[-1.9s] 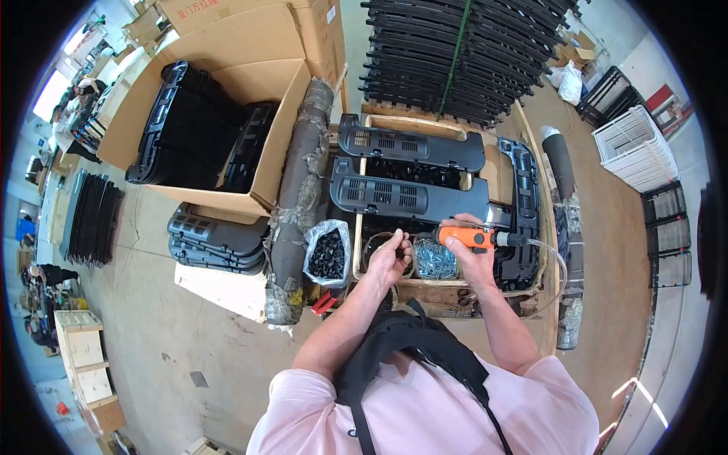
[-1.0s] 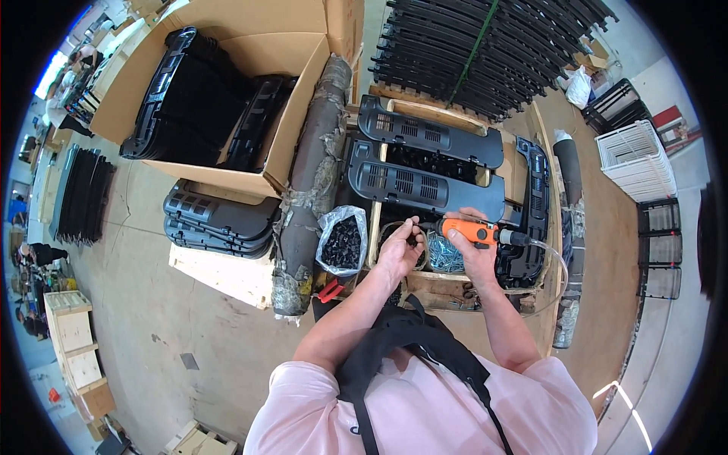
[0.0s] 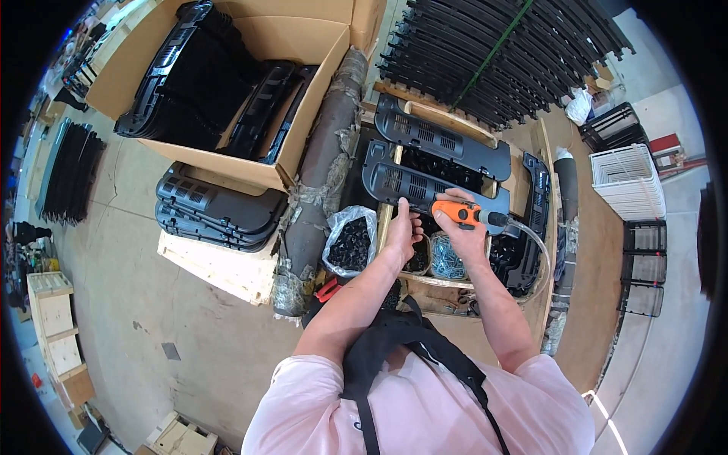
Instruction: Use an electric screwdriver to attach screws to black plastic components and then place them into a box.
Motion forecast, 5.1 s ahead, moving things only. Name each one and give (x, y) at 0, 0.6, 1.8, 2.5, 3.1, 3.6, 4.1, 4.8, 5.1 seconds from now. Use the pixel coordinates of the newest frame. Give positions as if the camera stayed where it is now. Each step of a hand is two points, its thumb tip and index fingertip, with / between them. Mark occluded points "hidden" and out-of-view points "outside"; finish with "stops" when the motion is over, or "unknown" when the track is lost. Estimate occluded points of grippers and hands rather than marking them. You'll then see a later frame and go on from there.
orange electric screwdriver: (460, 212) (441, 202) (486, 234) (476, 241) (452, 205) (441, 200) (425, 197) (503, 240) (510, 255)
black vented plastic panel: (436, 192) (433, 191) (435, 192) (435, 192) (435, 192) (433, 189) (434, 189) (463, 194) (463, 194)
left hand: (402, 200)/(418, 216) (400, 198)/(415, 215) (409, 227)/(417, 224) (409, 222)/(416, 217) (409, 213)/(415, 215) (409, 201)/(417, 212) (407, 200)/(419, 212) (408, 231)/(416, 235) (419, 233)/(427, 237)
right hand: (439, 214)/(450, 193) (423, 210)/(427, 189) (468, 237)/(476, 212) (456, 242)/(466, 218) (431, 208)/(441, 184) (421, 205)/(428, 182) (408, 207)/(409, 185) (490, 241)/(498, 219) (498, 254)/(507, 233)

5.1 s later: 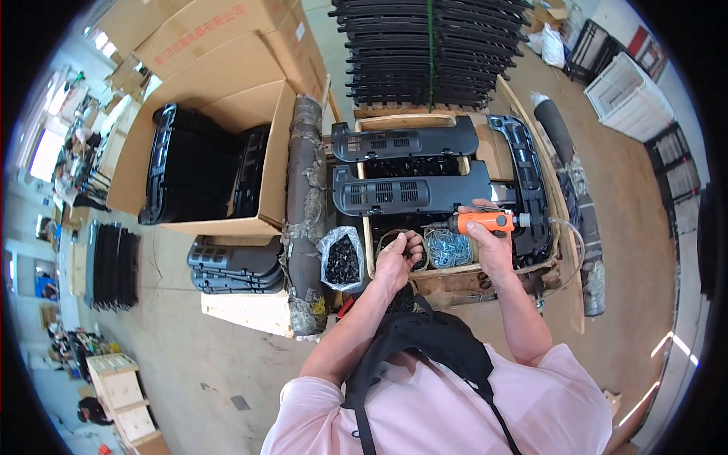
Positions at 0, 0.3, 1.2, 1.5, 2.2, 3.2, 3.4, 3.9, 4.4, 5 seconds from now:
orange electric screwdriver: (486, 222) (489, 229) (519, 218) (535, 230) (575, 246) (585, 253) (578, 251) (528, 229) (514, 224) (497, 220)
black vented plastic panel: (405, 142) (405, 142) (405, 142) (405, 147) (413, 183) (416, 226) (412, 214) stops
left hand: (402, 234)/(412, 234) (409, 233)/(420, 235) (420, 200)/(424, 196) (404, 159)/(406, 164) (403, 192)/(406, 204) (412, 240)/(415, 249) (409, 226)/(413, 235) (449, 228)/(445, 238) (455, 227)/(449, 239) (456, 227)/(451, 238)
right hand: (470, 225)/(476, 201) (475, 235)/(477, 211) (506, 215)/(512, 197) (526, 226)/(533, 209) (569, 242)/(573, 223) (581, 250)/(583, 229) (573, 246)/(575, 226) (514, 231)/(520, 212) (498, 229)/(503, 209) (484, 230)/(485, 214)

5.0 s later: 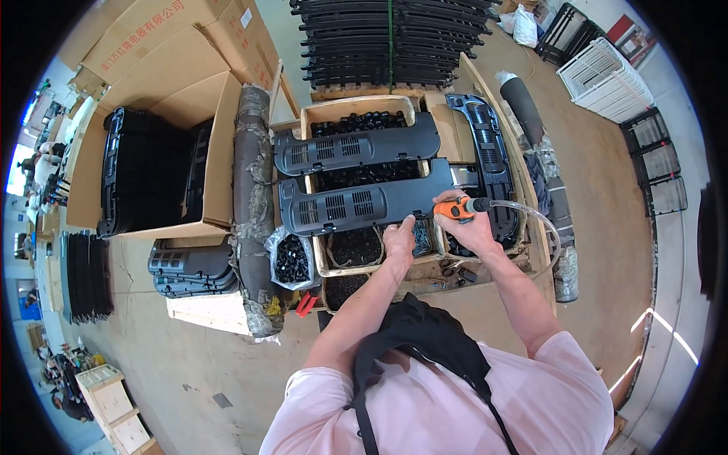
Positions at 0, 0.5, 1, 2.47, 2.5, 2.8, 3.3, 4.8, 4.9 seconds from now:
orange electric screwdriver: (455, 208) (478, 206) (480, 222) (480, 226) (480, 226) (477, 226) (470, 226) (442, 211) (441, 210)
left hand: (412, 215)/(408, 227) (409, 220)/(411, 229) (405, 230)/(413, 232) (407, 226)/(417, 228) (407, 225)/(417, 227) (403, 226)/(410, 226) (403, 222)/(410, 230) (395, 215)/(401, 228) (395, 215)/(401, 228)
right hand: (440, 219)/(441, 202) (457, 216)/(462, 188) (464, 225)/(470, 200) (462, 231)/(467, 206) (462, 231)/(468, 206) unknown

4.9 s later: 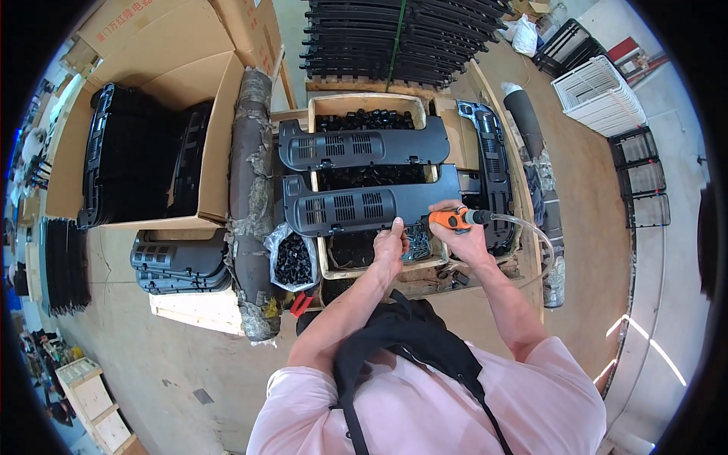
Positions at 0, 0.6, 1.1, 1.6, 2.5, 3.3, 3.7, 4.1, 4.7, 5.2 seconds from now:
orange electric screwdriver: (453, 218) (482, 215) (455, 226) (431, 230) (421, 232) (401, 226) (391, 226) (375, 228) (372, 217) (401, 214)
left hand: (398, 217)/(404, 231) (395, 231)/(400, 235) (379, 236)/(387, 239) (361, 241)/(367, 234) (355, 235)/(366, 237) (338, 232)/(360, 237) (337, 223)/(359, 232) (341, 221)/(359, 232) (342, 221)/(360, 232) (350, 240)/(358, 237)
right hand: (434, 227)/(436, 207) (465, 219)/(473, 196) (438, 232)/(442, 205) (413, 238)/(417, 210) (403, 239)/(407, 210) (380, 235)/(384, 207) (370, 235)/(374, 208) (356, 238)/(354, 219) (359, 234)/(354, 207) (381, 226)/(383, 195)

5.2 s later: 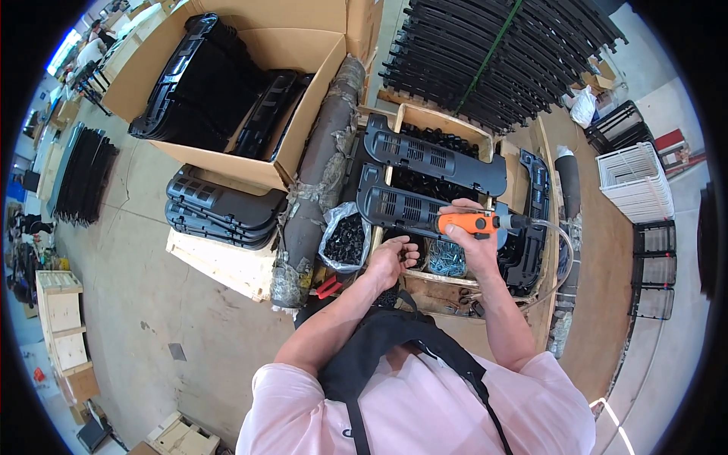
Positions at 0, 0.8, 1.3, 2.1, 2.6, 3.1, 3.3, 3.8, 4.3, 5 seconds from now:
orange electric screwdriver: (468, 224) (467, 238) (464, 240) (440, 231) (423, 234) (456, 225) (492, 248) (472, 315) (434, 297) (439, 299)
black vented plastic panel: (432, 212) (432, 212) (432, 212) (429, 212) (427, 212) (431, 213) (431, 216) (436, 215) (446, 215) (444, 158)
left hand: (401, 240)/(408, 239) (399, 235)/(407, 241) (401, 235)/(411, 237) (408, 229)/(413, 238) (408, 231)/(415, 241) (406, 224)/(414, 238) (404, 223)/(411, 234) (398, 221)/(398, 235) (414, 236)/(436, 191) (417, 177)/(434, 143)
right hand: (449, 228)/(456, 203) (449, 242)/(455, 219) (446, 245)/(453, 220) (418, 234)/(427, 210) (407, 237)/(407, 219) (429, 230)/(436, 200) (468, 253)/(482, 222) (465, 311)/(463, 306) (433, 290)/(426, 290) (442, 321)/(436, 322)

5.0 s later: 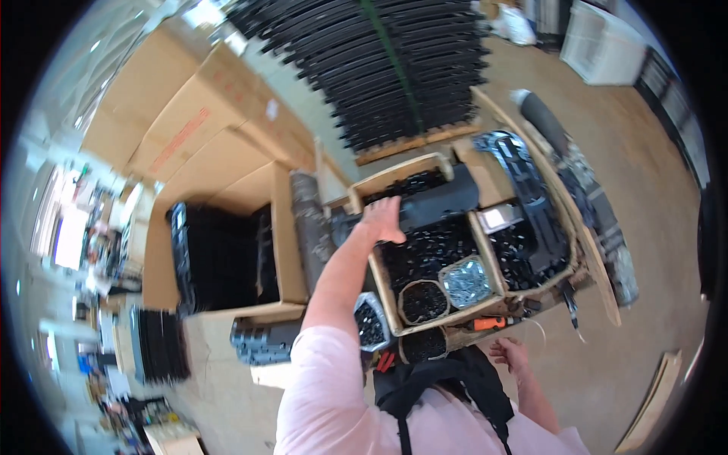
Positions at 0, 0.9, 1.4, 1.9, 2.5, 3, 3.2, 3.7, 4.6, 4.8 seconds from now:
black vented plastic panel: (407, 209) (317, 292) (290, 390) (279, 384) (259, 247) (295, 239) (302, 239) (274, 255) stops
black vented plastic panel: (407, 213) (310, 313) (278, 412) (263, 386) (252, 246) (290, 236) (299, 236) (274, 252) stops
left hand: (402, 239)/(399, 200) (366, 349)/(323, 299) (326, 404)/(331, 358) (213, 386)/(205, 369) (344, 428)/(348, 429) (347, 440)/(353, 440) (320, 429)/(326, 429) (316, 432)/(323, 432) (289, 368)/(297, 365) (282, 367)/(288, 362)
right hand: (500, 340)/(496, 343) (415, 320)/(408, 315) (326, 408)/(292, 396) (308, 380)/(303, 367) (267, 223)/(276, 223) (307, 229)/(317, 223) (314, 237)/(325, 227) (285, 259)/(283, 253) (284, 348)/(269, 320) (272, 353)/(256, 324)

